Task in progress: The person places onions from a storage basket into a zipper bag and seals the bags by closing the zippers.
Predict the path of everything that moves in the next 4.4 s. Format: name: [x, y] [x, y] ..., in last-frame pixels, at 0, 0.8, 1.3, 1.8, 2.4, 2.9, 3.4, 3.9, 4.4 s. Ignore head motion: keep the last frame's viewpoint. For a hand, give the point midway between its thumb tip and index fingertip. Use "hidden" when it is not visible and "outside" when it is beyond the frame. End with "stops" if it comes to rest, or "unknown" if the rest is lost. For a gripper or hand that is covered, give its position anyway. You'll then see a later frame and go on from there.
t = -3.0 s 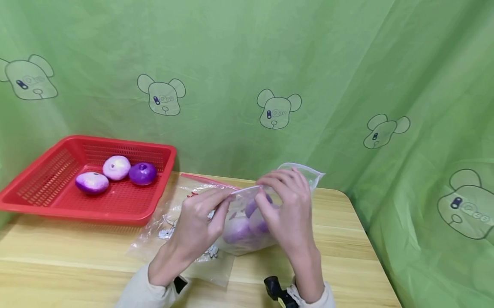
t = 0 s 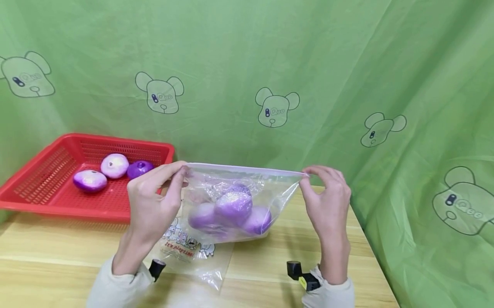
clear white-zipper bag of onions: [235, 203] [252, 204] [290, 213] [293, 215] [301, 212] [306, 216] stops
Toy Story red-zipper bag: [188, 230] [188, 230] [188, 230] [188, 230] [188, 230] [188, 230] [188, 230] [191, 229] [198, 231]
left hand: [199, 166] [208, 171] [241, 207] [244, 191] [238, 232] [236, 254] [233, 259] [233, 261] [238, 259]
right hand: [316, 173] [335, 170] [363, 165] [361, 170] [349, 176] [288, 181] [248, 198] [251, 207] [251, 202]

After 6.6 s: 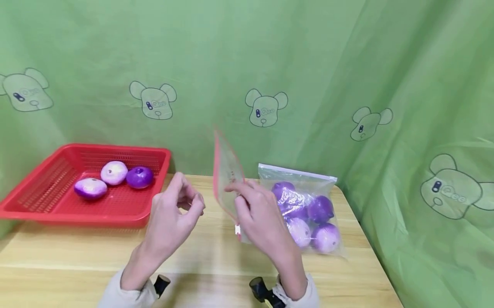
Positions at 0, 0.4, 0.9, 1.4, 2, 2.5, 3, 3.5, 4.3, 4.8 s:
Toy Story red-zipper bag: [230, 188] [220, 191] [214, 187] [218, 188] [218, 180] [208, 181] [214, 204] [208, 206] [209, 203] [212, 201]
left hand: [212, 196] [232, 193] [205, 201] [204, 193] [194, 191] [193, 179] [201, 195] [191, 192] [157, 180] [137, 180]
right hand: [244, 192] [238, 196] [258, 186] [267, 174] [267, 185] [237, 180] [224, 175] [219, 184] [221, 180] [225, 179]

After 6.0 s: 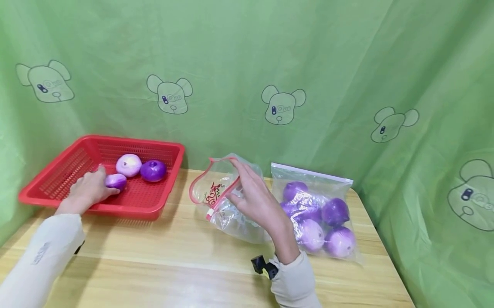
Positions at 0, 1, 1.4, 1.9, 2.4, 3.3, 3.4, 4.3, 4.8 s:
Toy Story red-zipper bag: [231, 199] [231, 200] [231, 199] [231, 198] [232, 197] [226, 201] [222, 199] [217, 197] [216, 198]
oval purple-and-white onion: [112, 182] [114, 173] [133, 165] [180, 171] [206, 184] [234, 220] [230, 216] [233, 213] [235, 214]
left hand: [127, 181] [131, 171] [149, 163] [194, 169] [222, 181] [219, 190] [216, 189] [199, 173] [179, 165]

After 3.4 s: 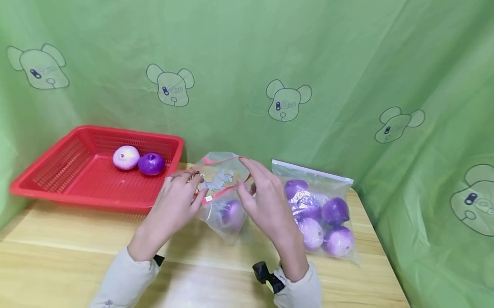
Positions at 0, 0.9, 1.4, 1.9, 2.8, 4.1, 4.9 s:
oval purple-and-white onion: [232, 215] [237, 213] [239, 214] [246, 215] stops
left hand: [218, 186] [201, 170] [180, 161] [174, 166] [172, 167] [167, 166] [172, 160]
right hand: [251, 169] [245, 175] stops

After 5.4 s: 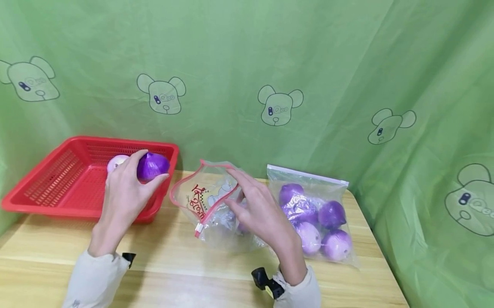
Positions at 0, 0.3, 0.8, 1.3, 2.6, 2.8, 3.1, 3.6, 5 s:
round dark purple onion: [154, 167] [163, 169] [190, 189] [189, 201] [216, 212] [217, 210] [220, 209] [223, 209] [225, 210]
left hand: [172, 164] [182, 164] [208, 187] [211, 197] [209, 209] [209, 204] [202, 192] [189, 175] [145, 166]

